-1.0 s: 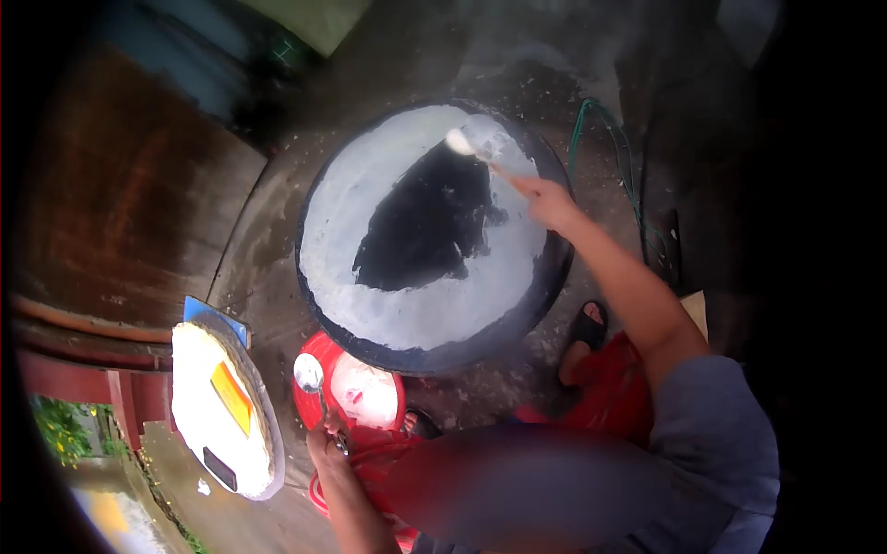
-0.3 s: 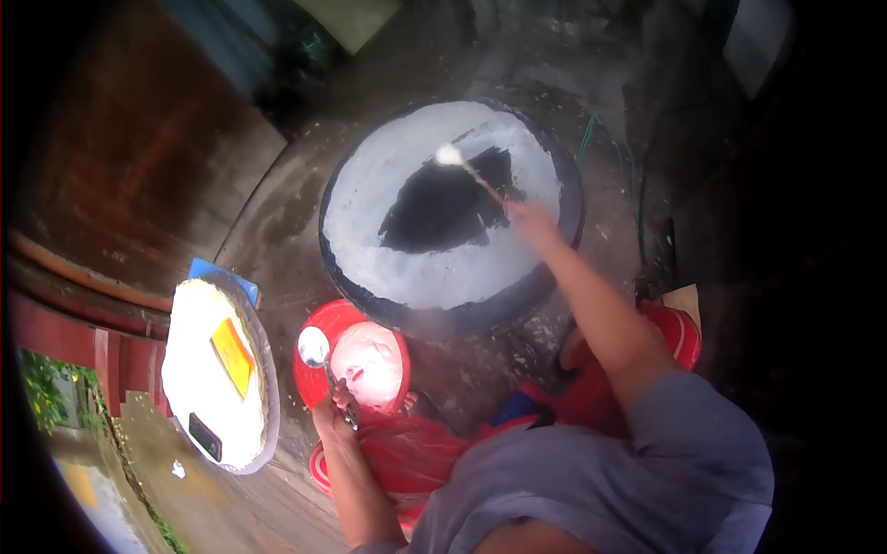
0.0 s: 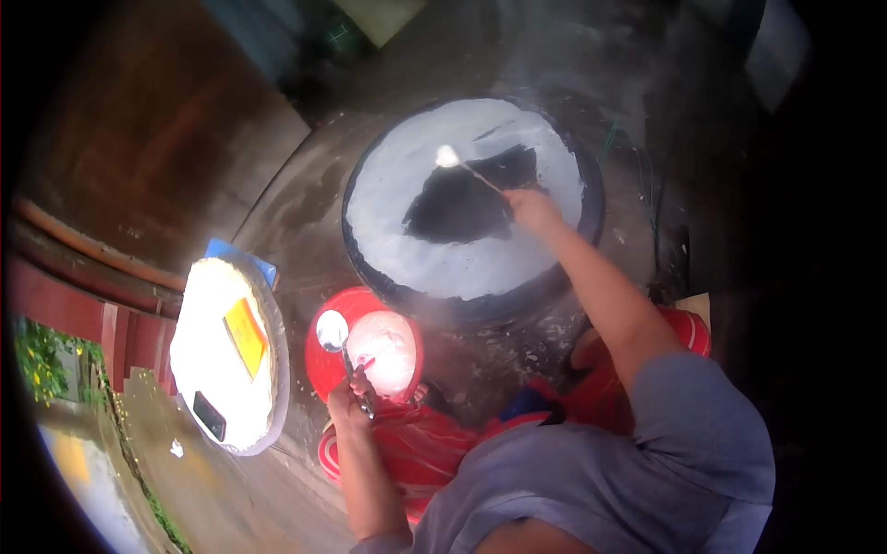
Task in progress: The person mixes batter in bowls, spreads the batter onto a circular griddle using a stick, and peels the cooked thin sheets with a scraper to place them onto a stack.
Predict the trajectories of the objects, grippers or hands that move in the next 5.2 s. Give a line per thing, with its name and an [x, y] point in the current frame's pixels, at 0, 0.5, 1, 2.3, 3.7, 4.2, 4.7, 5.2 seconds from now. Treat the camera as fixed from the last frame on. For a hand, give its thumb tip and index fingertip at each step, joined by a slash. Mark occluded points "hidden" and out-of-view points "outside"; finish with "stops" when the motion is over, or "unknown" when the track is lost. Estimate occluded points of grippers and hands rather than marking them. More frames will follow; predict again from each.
wooden spreading stick: [480, 177] [461, 209] [473, 210] [493, 236] [514, 223] [470, 258] [480, 268] [541, 229]
right hand: [521, 201]/[512, 191] [515, 222]/[503, 217] [521, 248]/[507, 233] [536, 279]/[532, 252] [552, 250]/[546, 241] [529, 274]/[517, 265] [525, 308]/[512, 289] [576, 293]/[567, 263]

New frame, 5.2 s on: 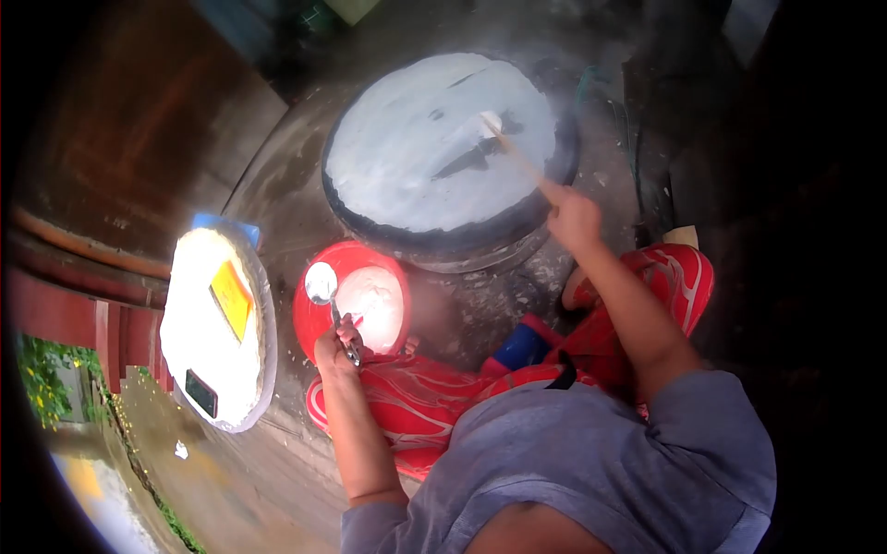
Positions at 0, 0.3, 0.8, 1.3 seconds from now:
wooden spreading stick: [514, 151] [536, 154] [541, 158] [525, 181]
left hand: [333, 321]/[344, 315] [335, 321]/[345, 316] [334, 326]/[344, 320] [332, 342]/[348, 333]
right hand: [557, 212]/[544, 182] [573, 211]/[561, 183] [586, 188]/[580, 179] [574, 213]/[564, 201]

